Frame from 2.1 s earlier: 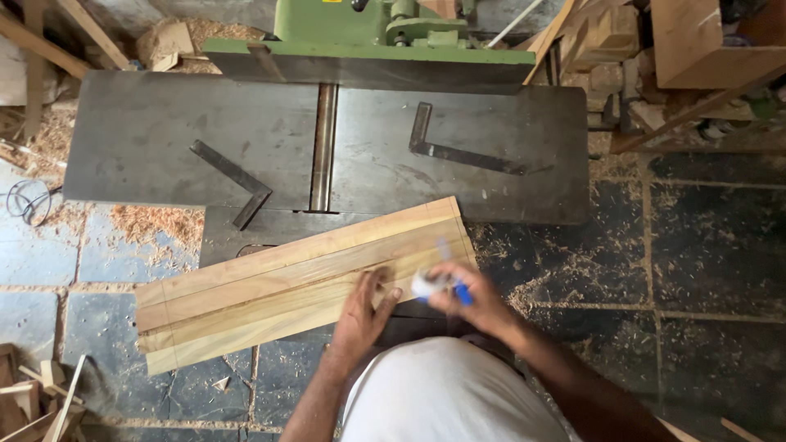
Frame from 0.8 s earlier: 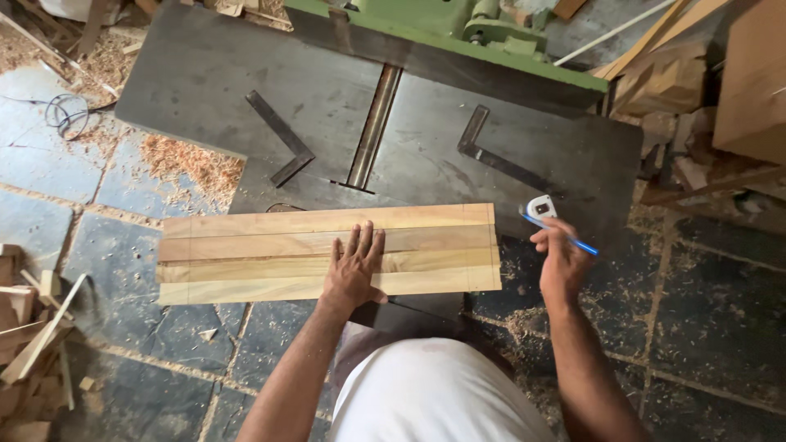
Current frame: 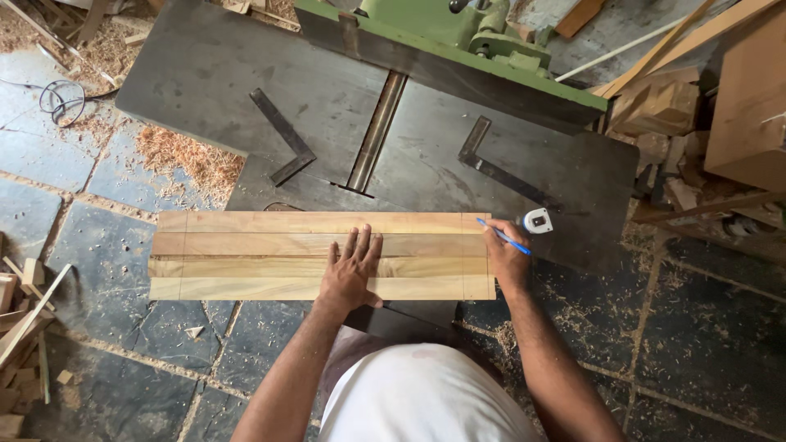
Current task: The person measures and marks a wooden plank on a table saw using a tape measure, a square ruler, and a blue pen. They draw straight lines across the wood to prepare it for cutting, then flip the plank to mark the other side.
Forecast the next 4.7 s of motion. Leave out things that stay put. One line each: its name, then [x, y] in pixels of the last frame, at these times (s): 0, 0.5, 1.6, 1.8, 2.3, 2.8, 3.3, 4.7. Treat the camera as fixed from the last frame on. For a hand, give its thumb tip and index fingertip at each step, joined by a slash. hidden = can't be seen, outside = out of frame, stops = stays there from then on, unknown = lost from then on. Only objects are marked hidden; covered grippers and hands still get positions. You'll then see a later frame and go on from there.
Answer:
blue pen: [505, 237] [504, 237] [521, 259] [512, 275] [518, 280] [517, 284] [512, 266] [501, 238]
left hand: [378, 310]/[378, 233] [378, 310]/[378, 234] [375, 309]/[374, 234] [381, 301]/[384, 248] [287, 279]/[268, 253] [155, 245]/[169, 251] [152, 210]/[170, 229] [157, 201]/[169, 208]
right hand: [487, 229]/[488, 223] [486, 228]/[488, 223] [510, 237]/[505, 230] [496, 260]/[498, 250] [497, 269]/[508, 255] [496, 271]/[502, 266] [492, 251]/[505, 241] [480, 228]/[491, 222]

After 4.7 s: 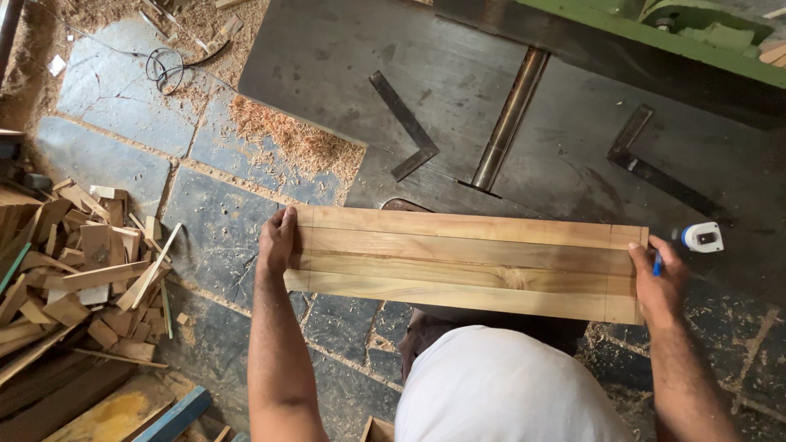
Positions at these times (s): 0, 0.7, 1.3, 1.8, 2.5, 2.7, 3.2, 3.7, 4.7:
blue pen: [658, 260] [655, 262] [654, 263] [655, 262] [653, 258] [653, 258] [650, 258] [629, 253] [678, 295]
left hand: [290, 209]/[296, 212] [289, 208]/[292, 209] [288, 210]/[295, 211] [289, 209]/[293, 209] [289, 211]/[292, 211] [290, 211]/[288, 210] [495, 229]/[477, 193] [505, 243]/[485, 207] [502, 242]/[485, 209]
right hand: [631, 247]/[643, 238] [631, 249]/[645, 241] [631, 248]/[643, 239] [630, 246]/[644, 237] [629, 244]/[643, 236] [629, 242]/[642, 234] [627, 241]/[640, 235] [615, 234]/[625, 227] [665, 270]/[658, 258]

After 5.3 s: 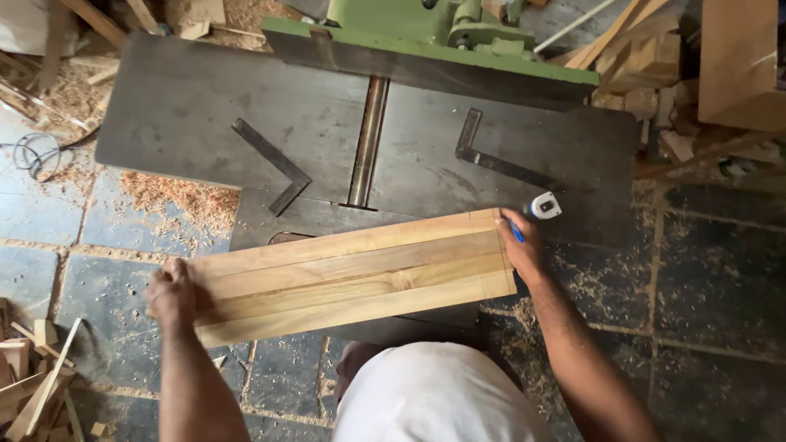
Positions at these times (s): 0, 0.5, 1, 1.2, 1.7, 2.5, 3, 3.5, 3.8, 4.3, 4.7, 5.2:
blue pen: [515, 230] [516, 220] [579, 219] [580, 223] [589, 253] [565, 267] [525, 248] [527, 259] [522, 259] [543, 257] [568, 286] [582, 272]
try square with dark green handle: [280, 161] [280, 161] [280, 161] [280, 161] [280, 161] [280, 161] [280, 161] [280, 161] [280, 161] [280, 161] [287, 149] [404, 201]
long pale wooden strip: [338, 244] [324, 227] [371, 231] [377, 249] [373, 260] [331, 277] [319, 276] [311, 281] [316, 280] [317, 279] [339, 271] [339, 271]
left hand: [178, 262]/[164, 271] [163, 247]/[169, 260] [185, 246]/[174, 259] [174, 269]/[191, 280] [172, 293]/[179, 285] [138, 318]/[140, 307] [145, 304]/[157, 301] [381, 279]/[356, 239] [391, 280]/[378, 244] [397, 276]/[380, 246] [311, 190]/[293, 178] [393, 219]/[396, 202]
right hand: [498, 220]/[499, 212] [497, 211]/[499, 201] [549, 208]/[550, 201] [551, 218]/[553, 210] [559, 229]/[561, 218] [542, 245]/[543, 232] [509, 239]/[509, 229] [500, 248]/[503, 242] [499, 247]/[503, 241] [515, 245]/[515, 239] [548, 256]/[548, 246] [542, 257]/[579, 232]

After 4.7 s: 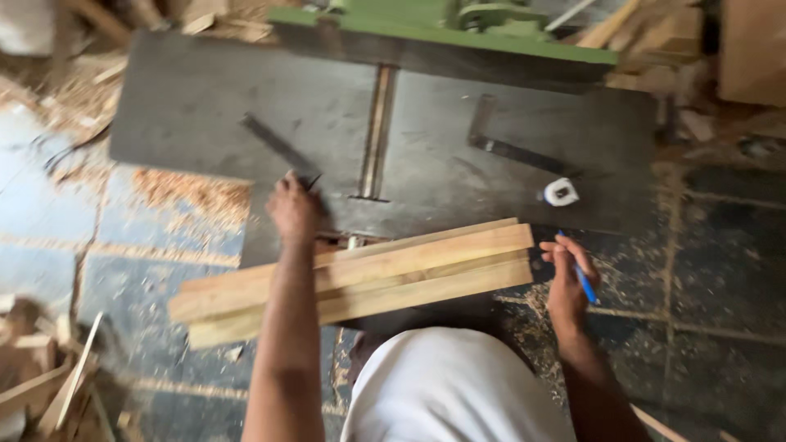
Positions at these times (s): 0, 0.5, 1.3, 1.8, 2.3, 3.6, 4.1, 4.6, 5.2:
blue pen: [581, 277] [598, 264] [584, 333] [526, 329] [524, 320] [521, 274] [519, 307] [536, 277] [523, 262]
try square with dark green handle: [289, 152] [418, 201] [600, 267] [530, 242] [511, 170] [514, 143] [517, 157] [517, 167] [509, 136]
long pale wooden strip: [352, 270] [352, 270] [337, 281] [354, 272] [359, 256] [369, 248] [357, 245] [357, 248] [364, 248]
left hand: [314, 192]/[296, 181] [401, 219]/[403, 202] [448, 273]/[439, 249] [455, 255]/[448, 234] [465, 237]/[459, 219] [467, 244]/[463, 222] [467, 251]/[466, 229] [462, 244]/[459, 223] [461, 235]/[456, 213]
right hand: [559, 248]/[558, 237] [556, 251]/[592, 223] [557, 309]/[577, 294] [503, 305]/[520, 288] [518, 294]/[529, 272] [505, 262]/[511, 252] [505, 296]/[509, 284] [518, 252]/[524, 244] [506, 251]/[510, 242]

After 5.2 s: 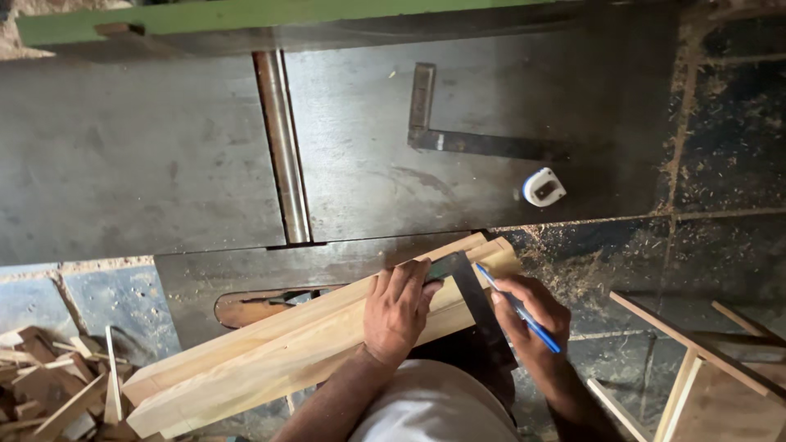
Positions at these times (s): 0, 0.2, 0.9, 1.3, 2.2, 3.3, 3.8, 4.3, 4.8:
blue pen: [519, 309] [513, 310] [556, 312] [548, 298] [542, 293] [551, 292] [578, 285] [559, 268] [585, 277]
try square with dark green handle: [469, 286] [467, 285] [489, 276] [503, 270] [505, 268] [504, 268] [475, 275] [334, 313] [315, 328]
long pale wooden strip: [322, 340] [320, 341] [325, 346] [338, 332] [332, 340] [311, 368] [313, 397] stops
left hand: [437, 287]/[425, 258] [438, 285]/[425, 258] [455, 274]/[443, 249] [470, 270]/[458, 242] [471, 266]/[458, 236] [470, 262]/[456, 233] [434, 272]/[421, 251] [290, 335]/[279, 317] [270, 355]/[264, 335]
right hand: [497, 295]/[500, 283] [490, 296]/[494, 281] [534, 295]/[537, 280] [528, 284]/[533, 269] [522, 282]/[527, 265] [526, 282]/[529, 269] [549, 278]/[545, 264] [526, 266]/[526, 258] [551, 256]/[541, 240]

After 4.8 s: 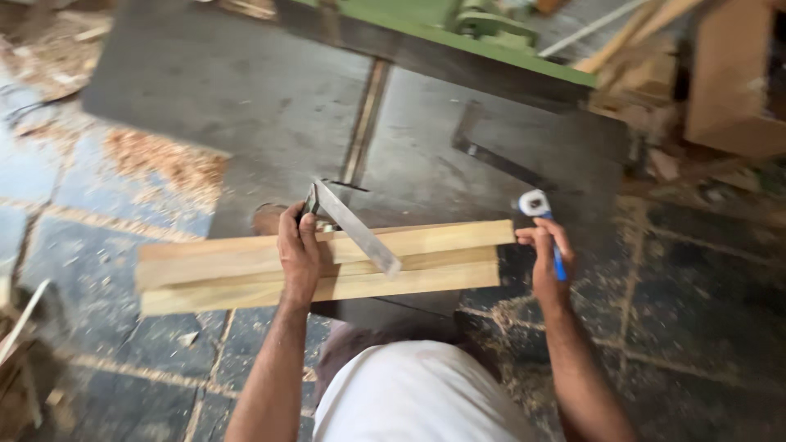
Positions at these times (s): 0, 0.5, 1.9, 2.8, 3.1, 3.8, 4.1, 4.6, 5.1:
blue pen: [556, 258] [428, 239] [501, 198] [520, 262] [521, 259] [513, 237] [507, 250] [507, 248] [502, 242]
try square with dark green handle: [344, 219] [109, 338] [125, 230] [61, 291] [59, 298] [68, 260] [179, 255] [302, 232] [282, 273]
long pale wooden strip: [325, 254] [347, 257] [269, 91] stops
long brownish wooden strip: hidden hidden [337, 237] [316, 241] [318, 242] [304, 250] [310, 252] [302, 251] [304, 258]
left hand: [305, 216]/[304, 207] [112, 338]/[136, 324] [156, 227]/[142, 230] [96, 257]/[113, 263] [97, 256]/[117, 267] [108, 245]/[120, 255] [153, 240]/[157, 257] [278, 228]/[260, 225] [266, 256]/[266, 223]
right hand: [537, 231]/[532, 224] [421, 264]/[409, 228] [495, 185]/[495, 177] [500, 236]/[502, 229] [500, 235]/[502, 230] [500, 222]/[510, 208] [486, 237]/[489, 232] [486, 234]/[488, 231] [481, 252]/[491, 217]

